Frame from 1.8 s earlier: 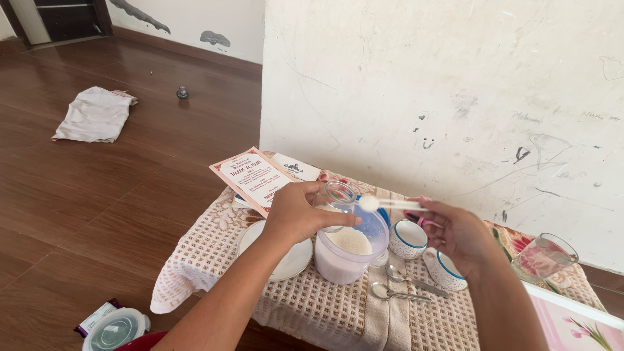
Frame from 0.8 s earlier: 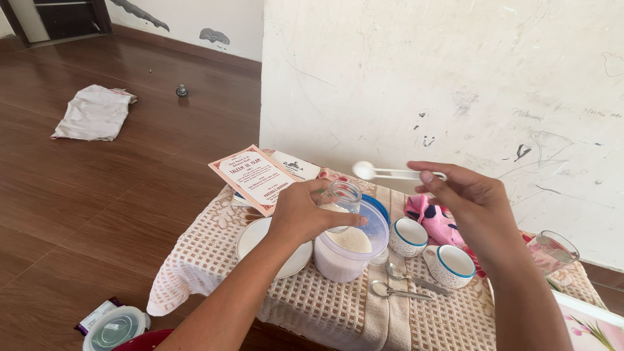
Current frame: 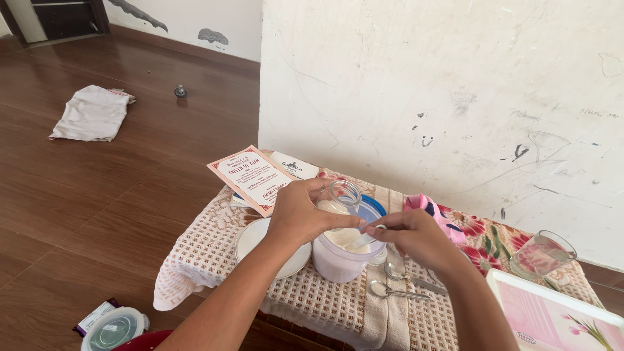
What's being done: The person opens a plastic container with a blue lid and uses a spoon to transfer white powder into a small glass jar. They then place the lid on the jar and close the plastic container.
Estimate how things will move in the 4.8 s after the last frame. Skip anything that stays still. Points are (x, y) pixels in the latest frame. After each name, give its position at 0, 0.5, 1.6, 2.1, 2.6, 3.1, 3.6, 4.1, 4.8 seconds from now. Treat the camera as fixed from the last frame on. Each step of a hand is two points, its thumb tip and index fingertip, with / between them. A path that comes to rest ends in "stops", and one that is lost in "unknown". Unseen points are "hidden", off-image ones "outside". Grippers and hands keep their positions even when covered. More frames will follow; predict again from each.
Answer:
white plastic measuring spoon: (363, 240) (373, 228) (376, 184) (387, 177) (369, 216) (359, 235) (379, 222) (398, 181) (368, 193)
right hand: (374, 233)/(368, 231) (404, 214)/(393, 217) (407, 178)/(394, 173) (420, 176)/(408, 166) (381, 218)/(374, 211) (369, 225)/(365, 224) (411, 210)/(401, 213) (438, 180)/(423, 179) (388, 195)/(376, 189)

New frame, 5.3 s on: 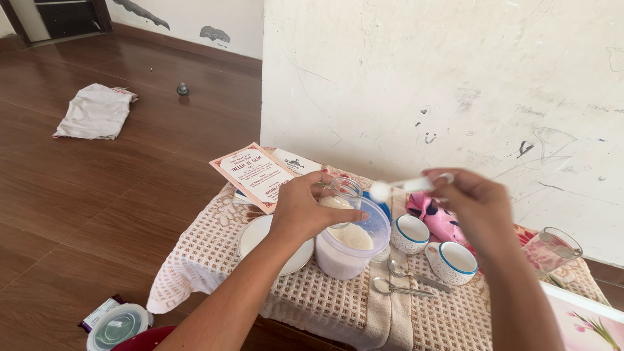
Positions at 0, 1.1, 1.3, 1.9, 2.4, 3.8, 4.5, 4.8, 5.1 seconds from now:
white plastic measuring spoon: (409, 185) (372, 226) (383, 215) (391, 174) (371, 184) (365, 228) (395, 194) (392, 174) (378, 178)
left hand: (363, 220)/(328, 179) (362, 221)/(331, 183) (363, 220)/(331, 182) (363, 222)/(329, 183) (362, 221)/(331, 186) (362, 219)/(329, 185) (362, 220)/(330, 183) (363, 222)/(328, 183) (362, 222)/(338, 192)
right hand: (432, 180)/(423, 173) (401, 214)/(390, 217) (416, 206)/(404, 209) (430, 172)/(415, 172) (399, 185)/(388, 175) (384, 210)/(382, 224) (429, 187)/(419, 191) (427, 168)/(418, 175) (404, 164)/(395, 175)

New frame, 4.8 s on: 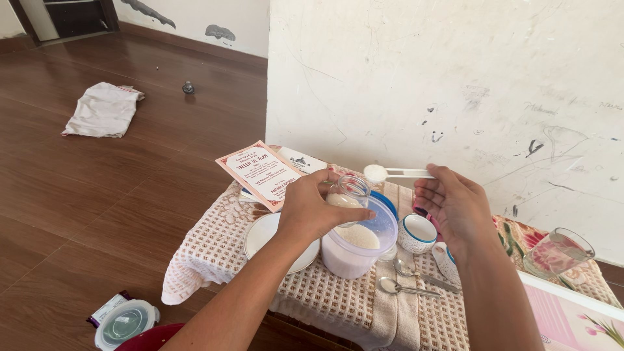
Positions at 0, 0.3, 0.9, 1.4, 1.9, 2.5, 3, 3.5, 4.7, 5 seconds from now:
white plastic measuring spoon: (400, 173) (386, 176) (380, 189) (403, 188) (356, 228) (373, 218) (399, 199) (399, 169) (410, 193) (363, 229)
left hand: (371, 220)/(335, 181) (370, 220)/(346, 190) (371, 220)/(346, 187) (370, 219)/(339, 183) (368, 218)/(340, 182) stops
right hand: (437, 167)/(426, 173) (413, 162)/(404, 174) (405, 197)/(392, 188) (428, 180)/(421, 181) (367, 222)/(369, 217) (400, 206)/(391, 208) (434, 194)/(424, 197) (443, 168)/(429, 171) (433, 183)/(428, 180) (370, 220)/(373, 217)

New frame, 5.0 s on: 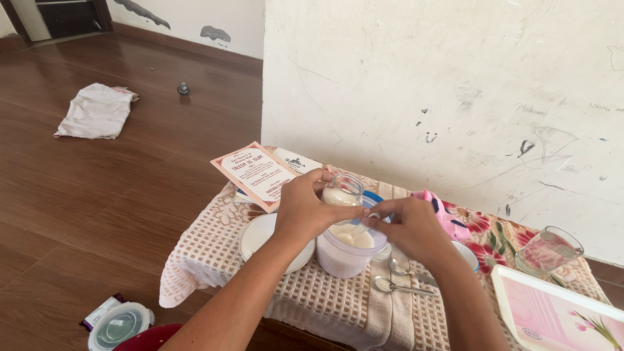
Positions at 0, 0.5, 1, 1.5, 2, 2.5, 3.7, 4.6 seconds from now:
white plastic measuring spoon: (359, 229) (370, 224) (400, 196) (388, 168) (368, 179) (373, 177) (377, 221) (372, 173)
right hand: (366, 220)/(369, 217) (395, 212)/(387, 213) (436, 192)/(424, 193) (426, 165)/(415, 164) (399, 178)/(391, 169) (395, 172)/(391, 167) (408, 210)/(399, 211) (401, 173)/(395, 165)

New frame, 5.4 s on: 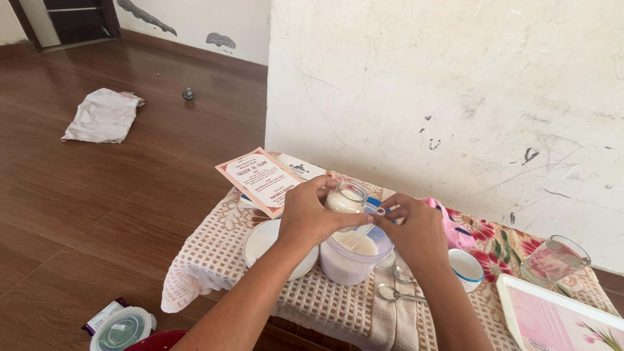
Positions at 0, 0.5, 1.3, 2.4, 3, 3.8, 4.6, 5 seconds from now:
small glass jar: (346, 203) (346, 204) (366, 207) (369, 200) (371, 199) (373, 204) (437, 249) (452, 292)
left hand: (369, 221)/(337, 186) (369, 220)/(340, 186) (383, 237)/(368, 205) (383, 226)/(366, 191) (386, 224)/(368, 190) (385, 230)/(366, 197) (454, 282)/(432, 240) (460, 331)/(438, 282)
right hand: (373, 219)/(383, 211) (369, 225)/(380, 206) (368, 213)/(370, 194) (441, 164)/(396, 179) (440, 164)/(404, 187) (408, 170)/(393, 191) (439, 252)/(440, 231) (443, 299)/(450, 273)

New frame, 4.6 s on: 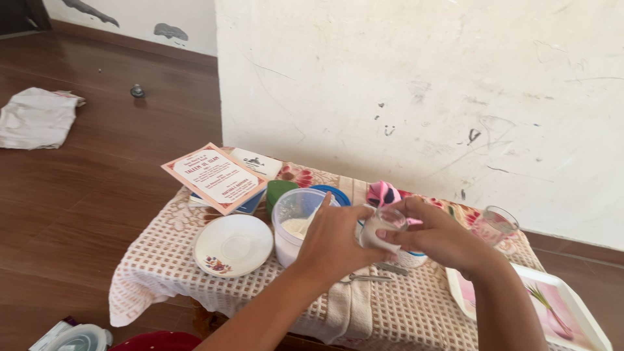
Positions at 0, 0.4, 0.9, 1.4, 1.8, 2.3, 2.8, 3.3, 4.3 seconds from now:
small glass jar: (381, 230) (398, 269) (395, 287) (388, 289) stops
small clear jar lid: (339, 243) (339, 243) (339, 243) (339, 243) (349, 242) (362, 242) (375, 241) (379, 233) (401, 273)
left hand: (393, 259)/(375, 222) (404, 304)/(385, 261) (393, 318)/(381, 277) (358, 274)/(356, 256) (350, 266)/(347, 240) (355, 262)/(353, 253) (359, 248)/(360, 240) (369, 228)/(375, 220) (403, 263)/(386, 264)
right hand: (382, 232)/(386, 214) (389, 276)/(398, 252) (395, 304)/(400, 268) (378, 249)/(368, 238) (366, 251)/(357, 241) (373, 250)/(366, 240) (380, 254)/(377, 241) (373, 253)/(381, 219) (399, 293)/(395, 261)

